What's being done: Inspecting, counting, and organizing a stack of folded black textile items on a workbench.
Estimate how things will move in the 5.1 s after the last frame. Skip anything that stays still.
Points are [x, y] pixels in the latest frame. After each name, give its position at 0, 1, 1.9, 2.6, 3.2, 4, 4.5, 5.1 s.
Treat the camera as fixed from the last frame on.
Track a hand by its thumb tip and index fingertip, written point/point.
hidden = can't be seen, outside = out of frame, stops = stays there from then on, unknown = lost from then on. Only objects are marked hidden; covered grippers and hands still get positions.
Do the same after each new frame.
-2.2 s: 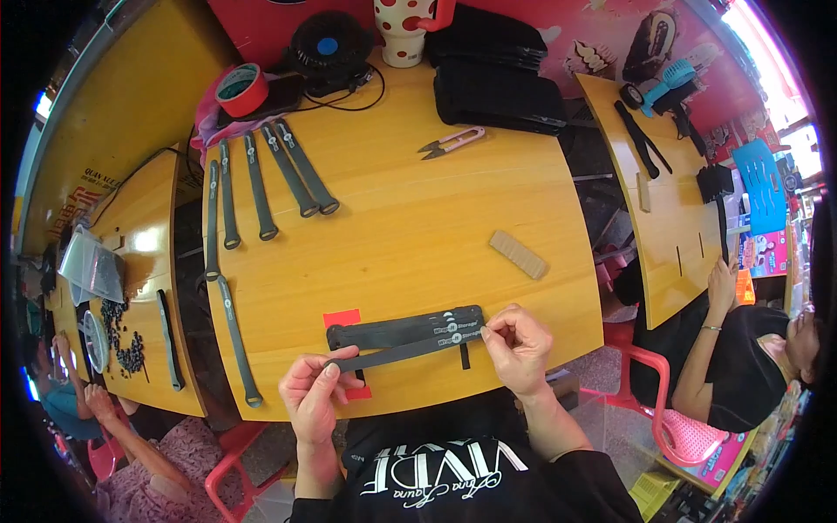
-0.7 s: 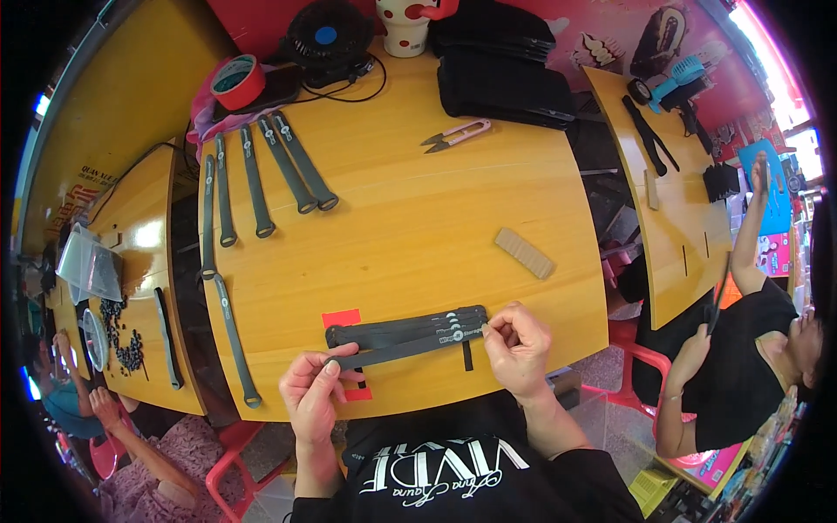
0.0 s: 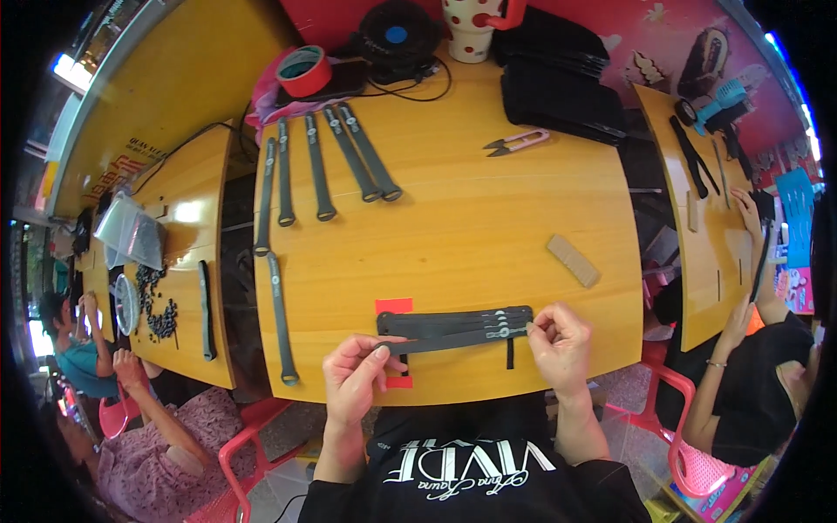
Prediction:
black strap with white logo: [454, 340] [459, 337] [460, 336] [496, 321] [456, 333] stops
black strap with white logo: [280, 318] [280, 318] [280, 318] [280, 318] [280, 318] [468, 436] [459, 370] [456, 346]
left hand: [381, 348]/[386, 349] [390, 337]/[380, 355] [406, 366]/[387, 332] [506, 349]/[506, 281] [365, 321]/[339, 297] [418, 452]/[426, 446] [406, 383]/[407, 378] [386, 352]/[385, 341]
right hand: [532, 323]/[538, 329] [538, 325]/[546, 330] [533, 322]/[539, 324] [531, 319]/[539, 322] [539, 309]/[546, 315] [471, 446]/[460, 416] [537, 359]/[535, 354] [534, 339]/[535, 334]

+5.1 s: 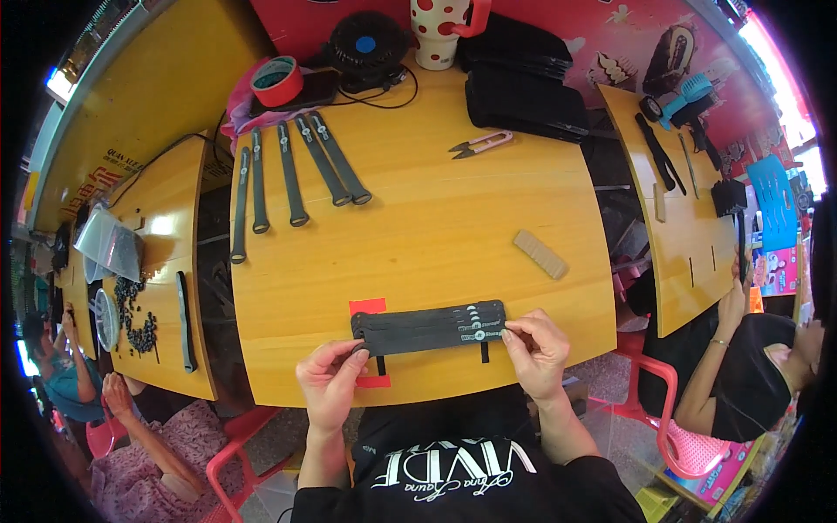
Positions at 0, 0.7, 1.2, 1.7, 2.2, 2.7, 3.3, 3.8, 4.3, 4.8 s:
left hand: [363, 353]/[361, 342] [363, 353]/[362, 345] [361, 354]/[360, 346] [362, 354]/[361, 346] [361, 351]/[361, 343] [368, 341]/[363, 350] [369, 338]/[357, 358] [367, 335]/[351, 351] [416, 342]/[404, 307] [436, 306]/[422, 255]
right hand: [508, 333]/[508, 327] [510, 331]/[513, 329] [509, 328]/[515, 330] [509, 326]/[514, 328] [507, 321]/[511, 325] [513, 320]/[519, 324] [515, 323]/[520, 325] [512, 315]/[522, 317] [510, 294]/[516, 296] [481, 250]/[492, 229]

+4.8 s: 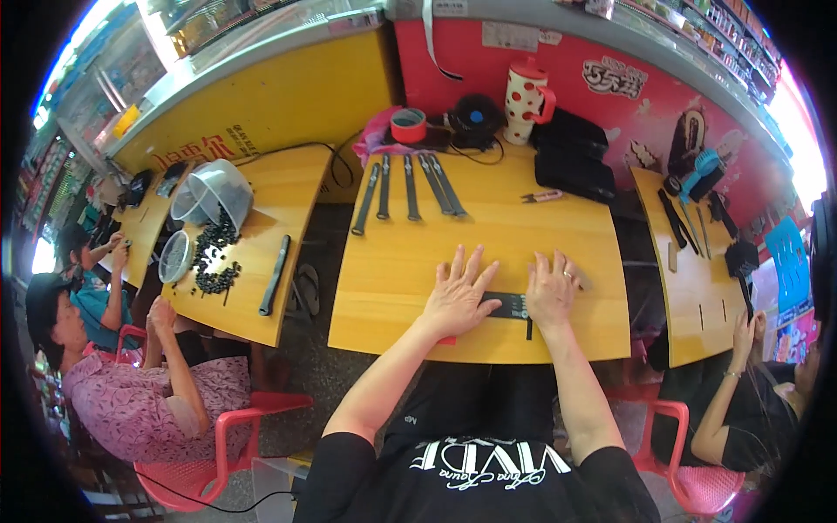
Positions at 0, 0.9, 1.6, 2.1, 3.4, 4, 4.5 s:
black strap with white logo: [366, 199] [302, 225] [519, 369] [496, 329] [494, 321] stops
left hand: [496, 303]/[493, 263] [328, 248]/[333, 243] [478, 369]/[484, 359] [441, 333]/[440, 327] [432, 327]/[436, 321] [434, 325]/[436, 321] [438, 326]/[433, 332]
right hand: [533, 268]/[543, 253] [550, 277]/[547, 273] [539, 361]/[538, 363] [547, 344]/[549, 336] [546, 331]/[553, 325] stops

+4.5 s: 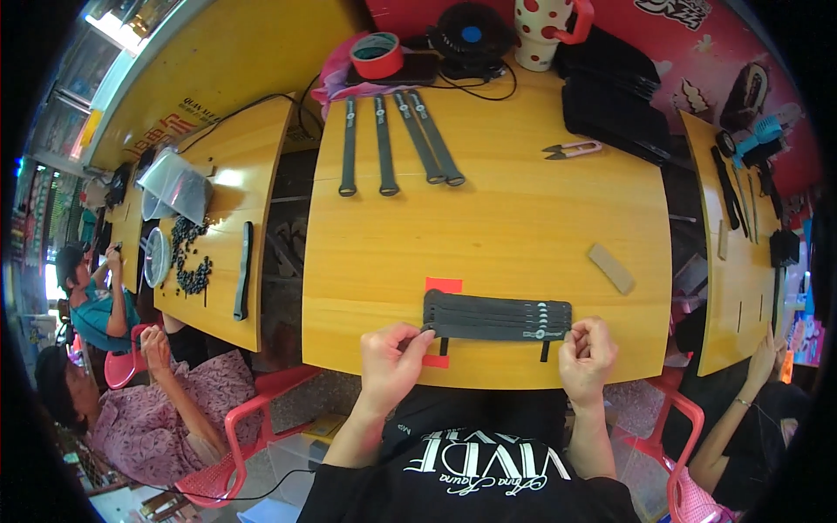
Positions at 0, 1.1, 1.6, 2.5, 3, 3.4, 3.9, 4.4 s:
black strap with white logo: [349, 146] [349, 146] [349, 146] [340, 140] [357, 288] [510, 404] [510, 370] [512, 354]
left hand: [428, 333]/[423, 340] [433, 326]/[417, 345] [430, 322]/[421, 289] [346, 173]/[326, 177] [346, 339]/[359, 352] [444, 397]/[447, 394] [438, 363]/[443, 361] [446, 353]/[439, 339]
right hand: [571, 334]/[575, 332] [573, 333]/[579, 333] [593, 317]/[599, 315] [580, 290]/[576, 289] [457, 401]/[450, 362] [566, 400]/[567, 394] [574, 370]/[573, 368] [565, 375]/[566, 372]

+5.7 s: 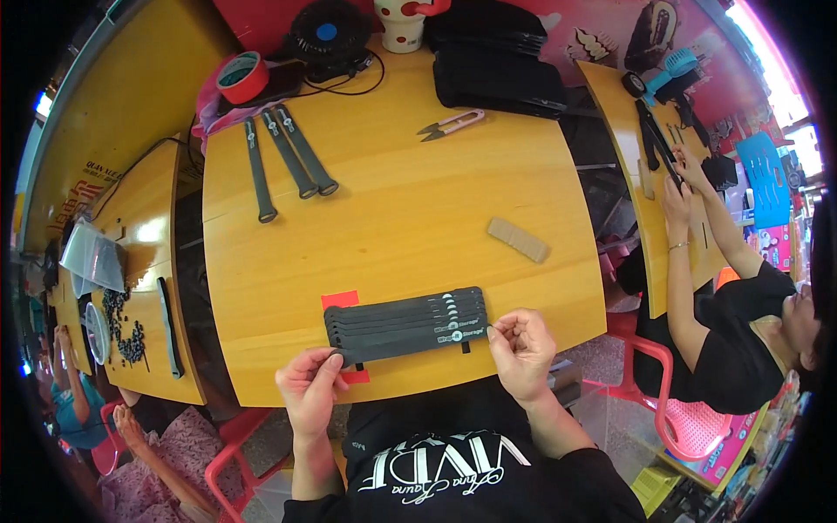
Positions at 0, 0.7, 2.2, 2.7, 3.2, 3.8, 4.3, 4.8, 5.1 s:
right hand: [491, 330]/[501, 319] [487, 327]/[499, 321] [487, 323]/[494, 326] [490, 320]/[493, 325] [494, 324]/[497, 327] [496, 321]/[500, 325] [497, 319]/[501, 325] [496, 315]/[501, 318] [499, 300]/[508, 289]

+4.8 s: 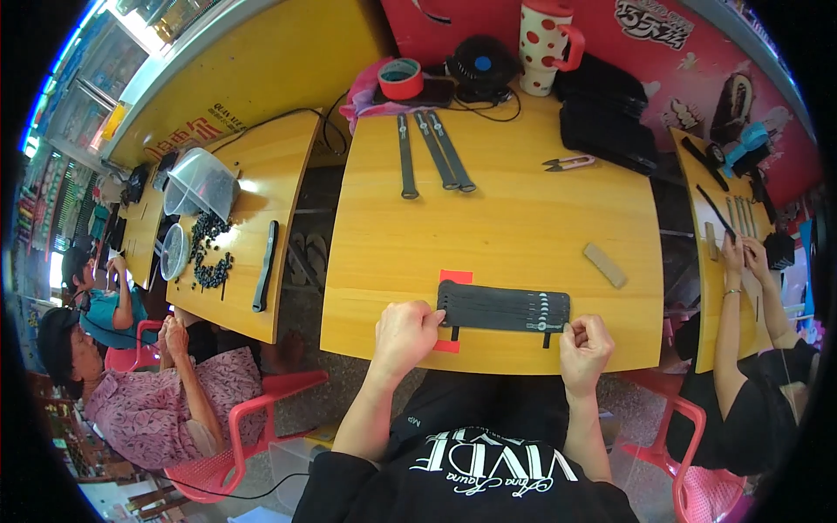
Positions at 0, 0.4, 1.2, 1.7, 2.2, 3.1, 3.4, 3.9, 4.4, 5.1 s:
black strap with white logo: [405, 157] [405, 157] [405, 157] [292, 220] [521, 399] [509, 336] [512, 329] stops
left hand: [441, 313]/[426, 327] [426, 298]/[414, 304] [405, 189]/[386, 191] [332, 232]/[325, 239] [460, 389]/[464, 383] [436, 338]/[436, 330] [434, 334]/[433, 326] stops
right hand: [570, 329]/[575, 329] [575, 318]/[584, 309] [582, 288]/[584, 277] [566, 310]/[564, 310] [549, 392]/[553, 384] [574, 349]/[574, 342] [570, 345]/[574, 338] stops

